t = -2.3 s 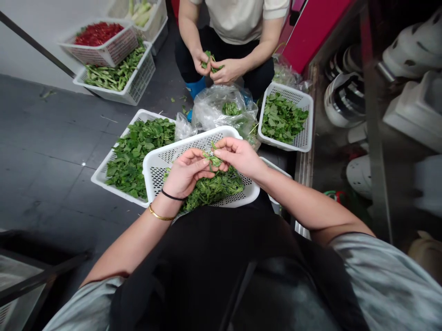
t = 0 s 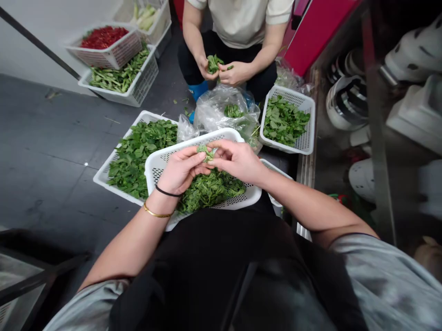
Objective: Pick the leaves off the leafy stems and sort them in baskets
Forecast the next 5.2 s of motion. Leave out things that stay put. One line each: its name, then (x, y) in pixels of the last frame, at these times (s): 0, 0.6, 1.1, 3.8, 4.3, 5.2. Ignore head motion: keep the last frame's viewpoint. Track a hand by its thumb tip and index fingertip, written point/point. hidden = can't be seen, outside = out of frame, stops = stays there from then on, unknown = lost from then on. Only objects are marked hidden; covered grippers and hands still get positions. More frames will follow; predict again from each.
handful of green leafy sprigs: (206, 154) (210, 162) (211, 163) (174, 178) (190, 166) (184, 179)
left hand: (213, 157)/(209, 156) (210, 159)/(205, 157) (217, 166)/(209, 164) (187, 165)/(188, 167) (198, 157)/(192, 163) (198, 173)/(200, 164)
right hand: (208, 163)/(204, 152) (223, 157)/(230, 164) (216, 160)/(223, 169) (221, 157)/(218, 158) (207, 161)/(211, 163) (222, 161)/(221, 162)

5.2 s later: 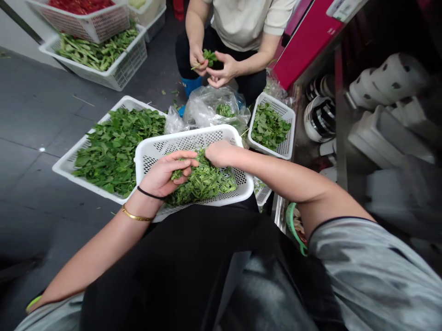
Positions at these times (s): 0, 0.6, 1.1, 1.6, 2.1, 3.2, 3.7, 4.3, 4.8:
handful of green leafy sprigs: (178, 171) (183, 162) (168, 165) (188, 162) (196, 162) (189, 161) (176, 166) (193, 164) (167, 171)
left hand: (194, 165)/(196, 157) (197, 157)/(189, 157) (183, 153)/(175, 157) (207, 166)/(202, 164) (213, 168)/(201, 170) (209, 152)/(197, 161) (193, 153)/(189, 158) (211, 168)/(206, 171) (190, 169)/(183, 173)
right hand: (214, 157)/(213, 159) (203, 161)/(206, 163) (199, 152)/(203, 154) (220, 162)/(218, 166) (210, 162)/(211, 164) (205, 157)/(202, 153) (219, 165)/(218, 167) (210, 159)/(213, 162) (220, 167)/(218, 164)

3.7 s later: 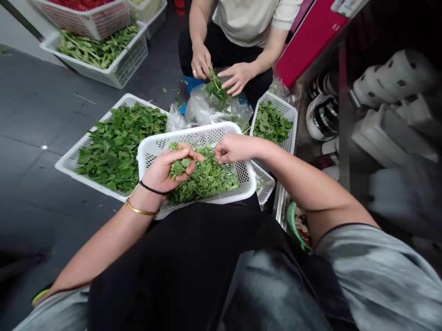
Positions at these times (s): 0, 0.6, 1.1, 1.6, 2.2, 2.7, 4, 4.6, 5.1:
handful of green leafy sprigs: (178, 164) (194, 162) (169, 168) (173, 166) (187, 157) (214, 158) (224, 144) hidden hidden
left hand: (195, 151)/(190, 156) (213, 166)/(208, 169) (192, 166)/(185, 171) (187, 158)/(182, 166) (210, 160)/(205, 153) (234, 154)/(226, 153) (243, 136)/(233, 137) (276, 140)/(265, 138) (190, 195)/(194, 178)
right hand: (220, 163)/(219, 165) (212, 157)/(214, 159) (221, 165)/(219, 162) (213, 158)/(212, 158) (208, 153)/(214, 157) (250, 139)/(250, 143) (307, 127)/(295, 120) (339, 145)/(321, 146) (219, 199)/(216, 199)

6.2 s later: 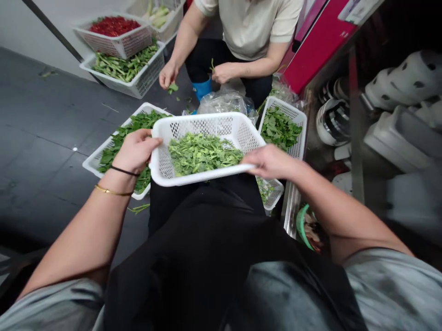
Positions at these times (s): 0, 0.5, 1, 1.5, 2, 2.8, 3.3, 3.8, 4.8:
white perforated basket of small green sprigs: (207, 148) (199, 182) stops
small bunch of green leaves: hidden hidden hidden (178, 176) (194, 168) (196, 170) (172, 169) (186, 169) (174, 173)
left hand: (166, 148)/(162, 146) (159, 181)/(151, 168) (189, 184)/(192, 181) (179, 159)/(185, 169) (202, 172)/(194, 171) (207, 168)/(200, 165) (182, 156)/(176, 161) (203, 168)/(199, 167) (194, 160)/(182, 163)
right hand: (246, 175)/(243, 178) (225, 192)/(220, 190) (220, 176)/(221, 178) (199, 167)/(202, 164) (200, 168)/(205, 169) (209, 174)/(215, 173) (200, 167)/(204, 167) (209, 161)/(210, 164) (211, 158)/(210, 159)

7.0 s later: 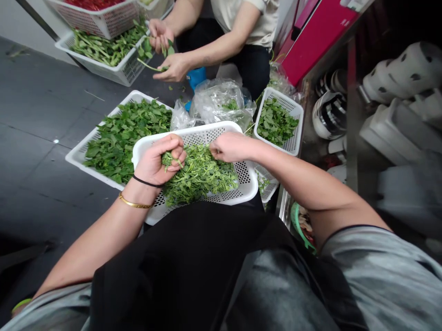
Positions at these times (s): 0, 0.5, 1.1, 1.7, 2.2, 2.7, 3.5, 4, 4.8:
small bunch of green leaves: (170, 160) (176, 162) (178, 161) (179, 162) (178, 159) (171, 155) (182, 154) (184, 156) (177, 154)
left hand: (184, 142)/(180, 146) (197, 149)/(194, 149) (191, 154)/(192, 149) (199, 147)/(189, 151) (192, 142)/(185, 147) (189, 135)/(177, 143) (199, 140)/(188, 149) (208, 154)/(199, 154) (195, 143)/(188, 145)
right hand: (219, 155)/(217, 160) (216, 162)/(215, 164) (215, 165)/(217, 162) (212, 152)/(211, 153) (208, 149)/(209, 147) (210, 152)/(209, 150) (202, 142)/(199, 145) (225, 156)/(223, 159) (221, 151)/(209, 144)

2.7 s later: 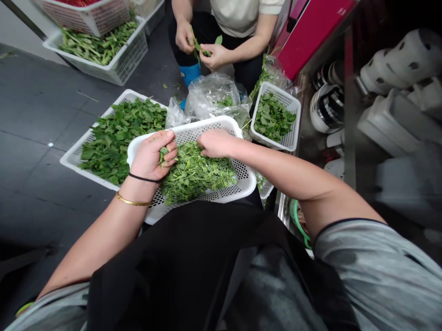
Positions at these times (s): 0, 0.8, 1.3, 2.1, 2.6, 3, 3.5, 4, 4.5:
small bunch of green leaves: (164, 155) (176, 154) (177, 156) (171, 154) (164, 152) (161, 150) (178, 151) (184, 159) (166, 148)
left hand: (182, 134)/(170, 143) (192, 139)/(181, 148) (202, 153)/(193, 153) (188, 142)/(182, 144) (184, 140)/(175, 142) (177, 130)/(167, 144) (187, 134)/(179, 145) (200, 152)/(193, 156) (194, 146)/(180, 150)
right hand: (206, 150)/(205, 149) (196, 141)/(193, 144) (221, 154)/(219, 157) (216, 149)/(205, 142) (208, 153)/(205, 154) (191, 152)/(201, 154) (183, 152)/(192, 150) (198, 154)/(193, 146) (211, 160)/(206, 157)

